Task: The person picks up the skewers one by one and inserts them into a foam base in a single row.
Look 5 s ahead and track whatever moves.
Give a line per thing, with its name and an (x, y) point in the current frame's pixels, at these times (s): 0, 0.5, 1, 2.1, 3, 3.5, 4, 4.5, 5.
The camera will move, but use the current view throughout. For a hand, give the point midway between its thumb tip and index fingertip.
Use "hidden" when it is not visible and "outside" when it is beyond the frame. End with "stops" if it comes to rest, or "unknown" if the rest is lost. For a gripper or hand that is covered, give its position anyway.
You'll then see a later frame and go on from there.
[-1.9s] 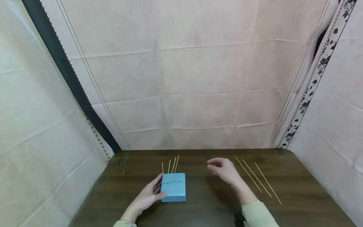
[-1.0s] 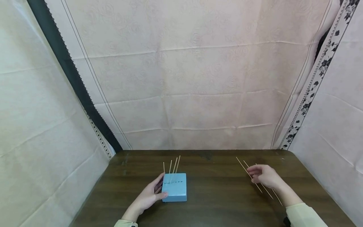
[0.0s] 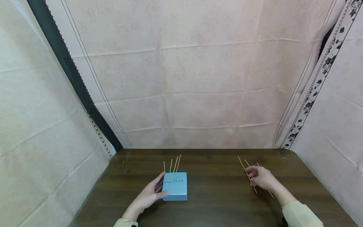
thin wooden skewer: (248, 175) (243, 177) (244, 178) (245, 175) (238, 168) (231, 164) (221, 165) (212, 164) (204, 164)
right hand: (248, 178) (243, 177) (244, 178) (243, 176) (234, 168) (228, 164) (218, 164) (208, 165) (203, 162)

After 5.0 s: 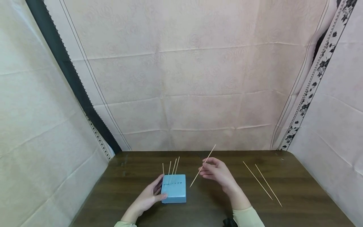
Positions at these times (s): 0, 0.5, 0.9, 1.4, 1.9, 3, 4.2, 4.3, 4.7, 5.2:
thin wooden skewer: (203, 165) (197, 164) (191, 163) (189, 164) (186, 165) (184, 167) (179, 170) stops
right hand: (202, 164) (194, 163) (189, 162) (186, 163) (184, 164) (181, 167) (176, 172) stops

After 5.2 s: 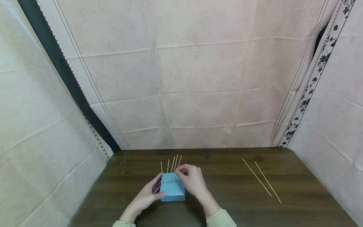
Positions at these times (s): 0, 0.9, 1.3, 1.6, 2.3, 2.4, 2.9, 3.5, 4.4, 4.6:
right hand: (175, 172) (174, 172) (174, 172) (174, 171) (176, 170) (177, 170) (179, 170) (206, 173) (248, 173) (251, 173)

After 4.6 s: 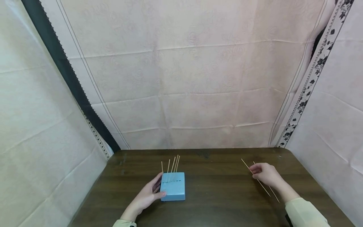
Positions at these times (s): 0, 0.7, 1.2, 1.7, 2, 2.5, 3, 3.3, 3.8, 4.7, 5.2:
thin wooden skewer: (256, 177) (254, 178) (253, 179) (252, 182) (246, 176) (244, 172) (242, 171) (240, 172) (236, 171) (209, 167) (196, 165)
right hand: (250, 173) (252, 176) (251, 177) (246, 178) (241, 173) (240, 169) (240, 170) (237, 172) (232, 172) (206, 166) (193, 165)

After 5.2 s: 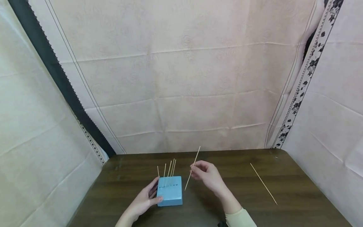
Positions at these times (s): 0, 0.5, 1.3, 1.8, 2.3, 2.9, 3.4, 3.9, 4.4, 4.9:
thin wooden skewer: (192, 168) (184, 166) (183, 167) (182, 168) (180, 170) (179, 170) (177, 172) stops
right hand: (189, 168) (181, 165) (181, 167) (179, 168) (177, 170) (177, 170) (176, 172) stops

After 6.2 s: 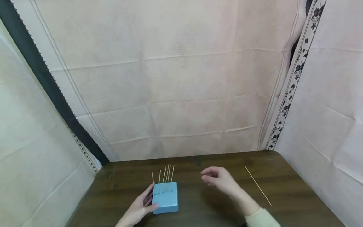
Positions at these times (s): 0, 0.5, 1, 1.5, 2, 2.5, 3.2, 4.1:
thin wooden skewer: (258, 185) (258, 185) (258, 186) (259, 186) (259, 186) (259, 186) (260, 187) (236, 172)
right hand: (201, 176) (246, 176) (253, 180) (255, 182) (255, 183) (256, 182) (256, 182) (231, 168)

